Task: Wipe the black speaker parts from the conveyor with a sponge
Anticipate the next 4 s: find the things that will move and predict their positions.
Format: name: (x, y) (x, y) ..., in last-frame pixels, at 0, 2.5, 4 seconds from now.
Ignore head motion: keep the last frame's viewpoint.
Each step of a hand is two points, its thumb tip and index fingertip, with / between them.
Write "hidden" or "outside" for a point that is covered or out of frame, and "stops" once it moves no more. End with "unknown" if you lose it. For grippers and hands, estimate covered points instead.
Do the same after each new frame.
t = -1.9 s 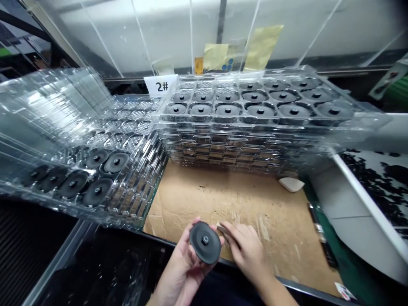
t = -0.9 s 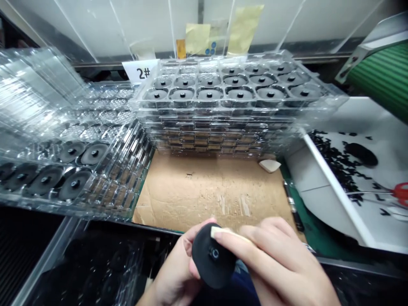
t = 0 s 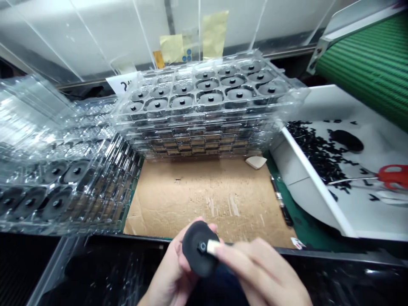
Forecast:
black oval speaker part: (201, 248) (194, 265) (192, 234)
cream wedge sponge: hidden (188, 242) (218, 227)
left hand: (180, 249)/(198, 221) (179, 270)/(196, 232) (179, 236)/(194, 216)

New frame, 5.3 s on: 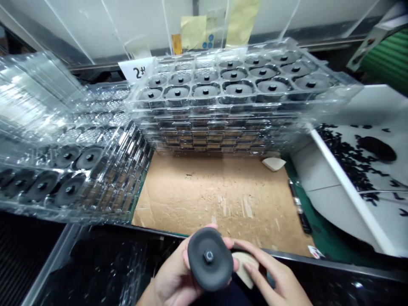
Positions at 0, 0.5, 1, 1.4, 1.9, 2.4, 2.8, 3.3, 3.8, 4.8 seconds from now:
black oval speaker part: (210, 258) (219, 280) (215, 265) (213, 255) (217, 240) (229, 265) (216, 263) (225, 283) (207, 255) outside
cream wedge sponge: (245, 268) (232, 261) (207, 262) (233, 242) (217, 249) (232, 242) (244, 245) (217, 258) (238, 216) (238, 216)
left hand: (202, 251)/(214, 228) (219, 267)/(228, 246) unknown
right hand: (249, 259)/(237, 241) (232, 267)/(210, 262) (246, 282)/(216, 268) (239, 237)/(230, 231) (223, 249)/(204, 237) (255, 271)/(228, 247) (250, 248)/(239, 233) (252, 272)/(224, 255) (246, 223)/(241, 207) outside

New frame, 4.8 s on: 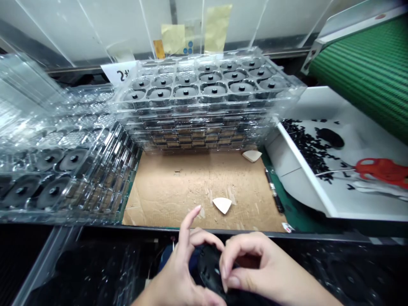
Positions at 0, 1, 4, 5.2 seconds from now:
black oval speaker part: (214, 269) (279, 281) hidden hidden
black oval speaker part: hidden hidden (250, 200) (209, 233)
right hand: (223, 286)/(220, 280) (301, 272)/(281, 278) unknown

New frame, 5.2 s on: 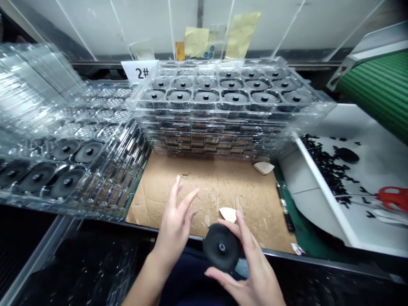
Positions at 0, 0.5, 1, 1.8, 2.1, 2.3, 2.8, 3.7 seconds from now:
black oval speaker part: (221, 247) (213, 250) (205, 234) (210, 235) (207, 235) (216, 245) (210, 241) (208, 232)
cream wedge sponge: (228, 214) (228, 214) (228, 214) (205, 232) (199, 242) (225, 226) (232, 229) (219, 233)
left hand: (191, 209)/(197, 193) (221, 274)/(194, 239) (196, 258)/(190, 207) (198, 234)/(205, 212) (204, 236)/(206, 214) (208, 245)/(211, 219) (203, 244)/(209, 215) (198, 236)/(202, 211)
right hand: (214, 263)/(240, 215) (212, 289)/(229, 215) (263, 242)/(255, 226) (221, 242)/(204, 227) (217, 248)/(200, 236) (234, 240)/(216, 226) (237, 226)/(231, 219) (231, 240)/(215, 233)

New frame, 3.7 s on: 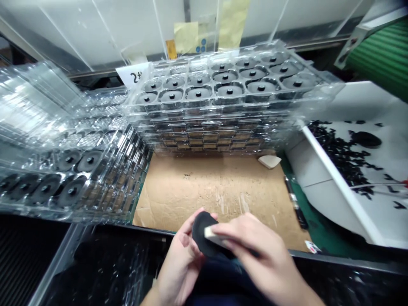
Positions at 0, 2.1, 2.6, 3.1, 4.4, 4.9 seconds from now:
black oval speaker part: (208, 235) (217, 259) (207, 236) (200, 236) (204, 248) (220, 260)
cream wedge sponge: (217, 236) (211, 225) (209, 212) (229, 215) (233, 258) (235, 240)
left hand: (196, 240)/(202, 213) (208, 252)/(223, 240) (194, 234)/(209, 215) (181, 242)/(194, 212) (182, 249)/(203, 219) (213, 251)/(224, 232)
right hand: (231, 243)/(213, 236) (221, 236)/(201, 236) (220, 219)/(204, 220) (225, 219)/(216, 203) (233, 244)/(225, 239) (228, 246)/(210, 250)

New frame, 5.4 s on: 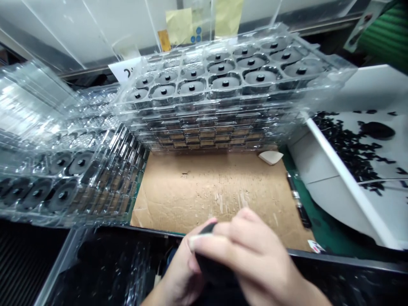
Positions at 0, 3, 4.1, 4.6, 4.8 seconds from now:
black oval speaker part: (214, 254) (196, 253) (201, 247) (209, 258) (210, 274)
cream wedge sponge: (198, 241) (189, 248) (206, 277) (212, 238) (193, 255)
left hand: (196, 255)/(210, 219) (181, 274)/(191, 221) (196, 271)/(199, 220) (197, 252)/(211, 229) (209, 254)/(219, 242)
right hand: (231, 253)/(205, 249) (225, 271)/(198, 255) (216, 257)/(201, 241) (232, 260)/(212, 236) (205, 273)/(192, 264)

